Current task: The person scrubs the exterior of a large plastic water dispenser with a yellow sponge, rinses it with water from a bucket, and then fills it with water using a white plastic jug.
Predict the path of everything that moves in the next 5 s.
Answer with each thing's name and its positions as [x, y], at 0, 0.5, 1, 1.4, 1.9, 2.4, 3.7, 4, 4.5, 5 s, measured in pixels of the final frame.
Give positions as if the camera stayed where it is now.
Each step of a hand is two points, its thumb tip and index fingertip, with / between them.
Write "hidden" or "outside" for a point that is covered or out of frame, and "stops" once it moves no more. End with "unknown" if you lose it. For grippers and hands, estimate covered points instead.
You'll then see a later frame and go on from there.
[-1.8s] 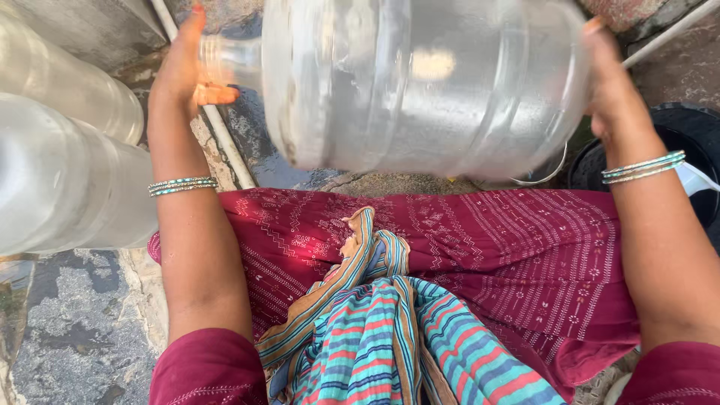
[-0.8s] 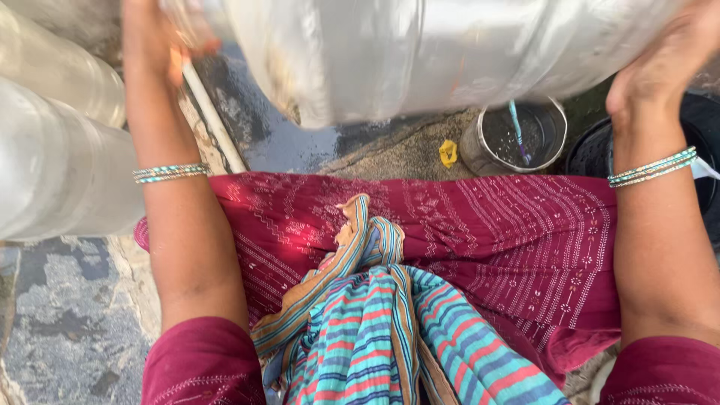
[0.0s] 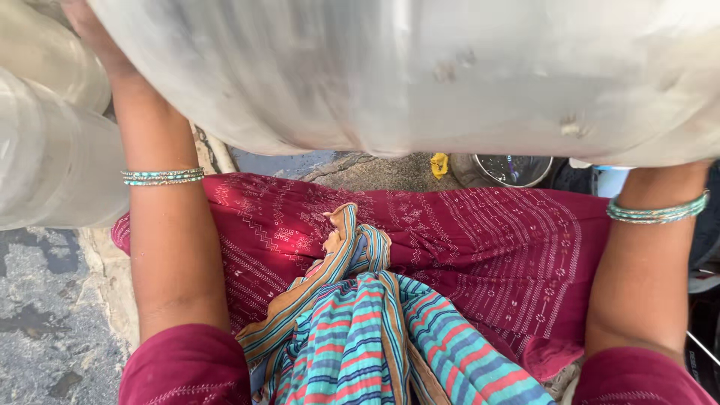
large clear plastic water dispenser with tap: [428, 62] [415, 85] [460, 14] [443, 26] outside [428, 50] [420, 107] outside [428, 67] outside
left hand: outside [223, 6]/[227, 33] outside outside/[206, 11] outside outside/[224, 34] [244, 46]/[245, 79] outside [223, 23]/[238, 44] outside
right hand: [664, 31]/[636, 32] [601, 46]/[579, 38] outside [668, 34]/[621, 12] [687, 40]/outside [664, 27]/[609, 13] [557, 65]/[542, 84] outside [623, 41]/[584, 35] outside

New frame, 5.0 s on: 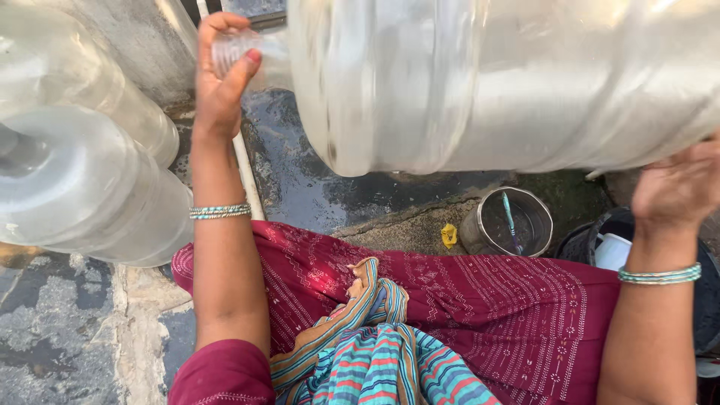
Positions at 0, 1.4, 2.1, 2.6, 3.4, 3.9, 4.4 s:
large clear plastic water dispenser with tap: [506, 73] [491, 74] [461, 106] [482, 71] [498, 45] [440, 103] [455, 93]
left hand: [253, 60]/[242, 39] [244, 58]/[258, 63] [286, 83]/[285, 76] [246, 69]/[259, 68] [248, 51]/[237, 26] [240, 30]/[259, 60] [259, 73]/[265, 71]
right hand: [697, 150]/[684, 110] [678, 129]/[648, 94] [588, 127]/[600, 110] [640, 146]/[665, 119] [693, 120]/[662, 81] [602, 127]/[577, 119] [589, 131]/[596, 107]

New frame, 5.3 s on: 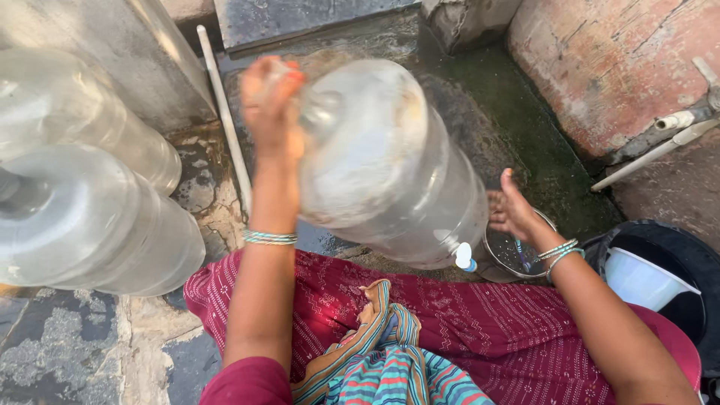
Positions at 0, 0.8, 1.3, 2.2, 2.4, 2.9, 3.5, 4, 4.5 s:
large clear plastic water dispenser with tap: [388, 166] [412, 176] [423, 144] [454, 59] [482, 50] [402, 172] [466, 88] [409, 182] [473, 96]
left hand: [301, 77]/[276, 55] [444, 144]/[406, 93] [210, 74]/[195, 76] [268, 120]/[251, 36] [300, 141]/[237, 21] [318, 116]/[289, 127] [264, 147]/[212, 46] [315, 119]/[303, 136] [250, 122]/[234, 62]
right hand: [509, 169]/[485, 185] [401, 137]/[423, 110] unknown

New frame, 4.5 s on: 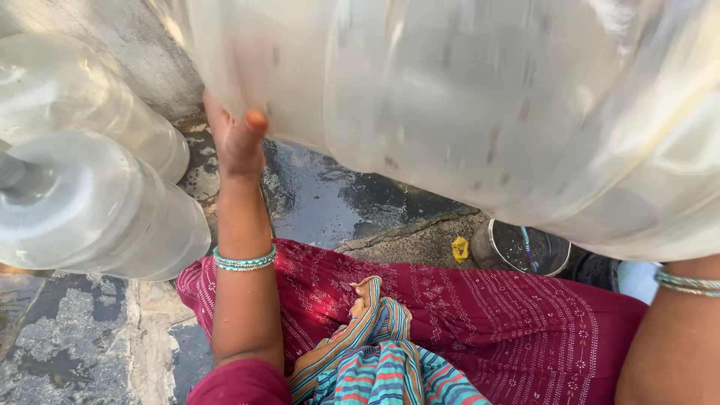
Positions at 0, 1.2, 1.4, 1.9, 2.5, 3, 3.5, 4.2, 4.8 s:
large clear plastic water dispenser with tap: [472, 96] [455, 109] [461, 99] [421, 152] [464, 100] [436, 121] [474, 97] [465, 75] [428, 185]
left hand: [245, 119]/[232, 58] [235, 164]/[232, 85] [251, 114]/[264, 67] [306, 115]/[285, 129] [301, 122]/[251, 55] [302, 109]/[291, 95] [300, 119]/[258, 52] [251, 139]/[217, 58] [337, 127]/[310, 143]
right hand: outside/[679, 133] [698, 153]/[654, 128] [664, 134]/[619, 125] [605, 146]/[586, 169] [704, 120]/[630, 121] [645, 139]/[611, 152] [713, 137]/[641, 136] outside/[702, 115] [604, 140]/[570, 171]

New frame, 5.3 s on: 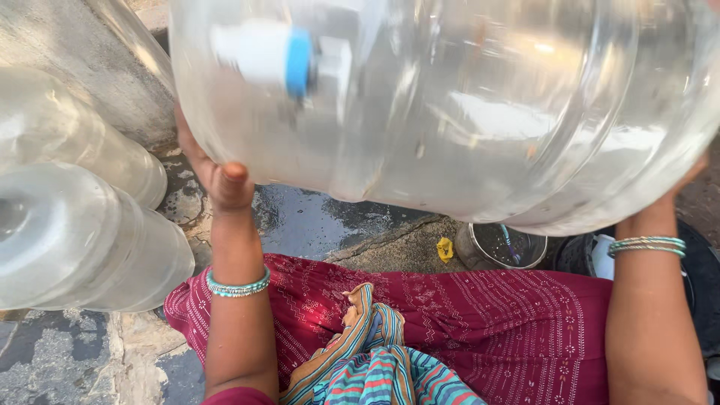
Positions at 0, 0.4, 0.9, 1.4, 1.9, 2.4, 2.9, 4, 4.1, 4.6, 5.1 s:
large clear plastic water dispenser with tap: [444, 101] [398, 174] [418, 94] [408, 131] [455, 127] [426, 106] [415, 135] [399, 108] [415, 87] [398, 153] [419, 97]
left hand: [225, 166]/[196, 84] [291, 128]/[274, 139] [215, 148]/[190, 85] [264, 114]/[251, 117] [274, 133]/[279, 128] [239, 109]/[266, 104] [294, 136]/[271, 127] [256, 140]/[245, 99] [208, 150]/[190, 82] [290, 131]/[262, 123] [234, 143]/[211, 86]
right hand: [705, 119]/[653, 104] [558, 153]/[537, 184] [639, 125]/[623, 120] [596, 126]/[569, 138] [705, 125]/[670, 127] [660, 119]/[603, 134] [616, 132]/[589, 146] [606, 129]/[577, 136] [660, 122]/[620, 116] [580, 138]/[553, 158] [639, 129]/[616, 121]

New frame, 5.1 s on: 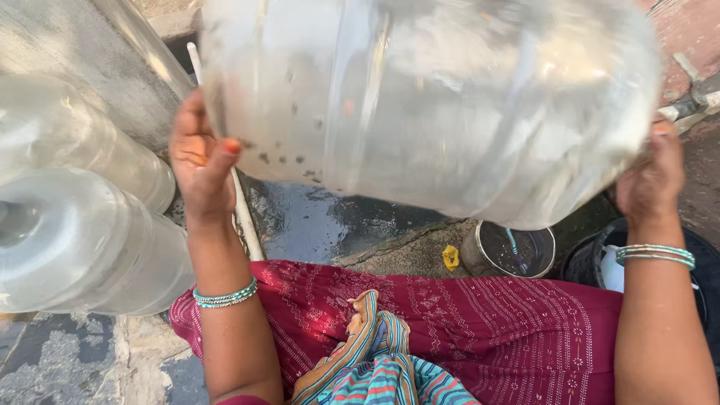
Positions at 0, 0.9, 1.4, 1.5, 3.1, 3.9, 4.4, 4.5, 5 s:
large clear plastic water dispenser with tap: [430, 101] [428, 111] [454, 107] [435, 113] [583, 131] [541, 131] [577, 170] [591, 178] [566, 157]
left hand: [248, 147]/[225, 91] [239, 139]/[242, 101] [285, 151]/[245, 101] [289, 130]/[267, 105] unknown
right hand: [652, 134]/[628, 126] [645, 124]/[624, 121] [684, 127]/[650, 113] [658, 126]/[627, 120] [470, 183]/[478, 167] [498, 204]/[504, 197] [531, 230]/[537, 223] [523, 238]/[530, 229] [511, 231]/[511, 217]

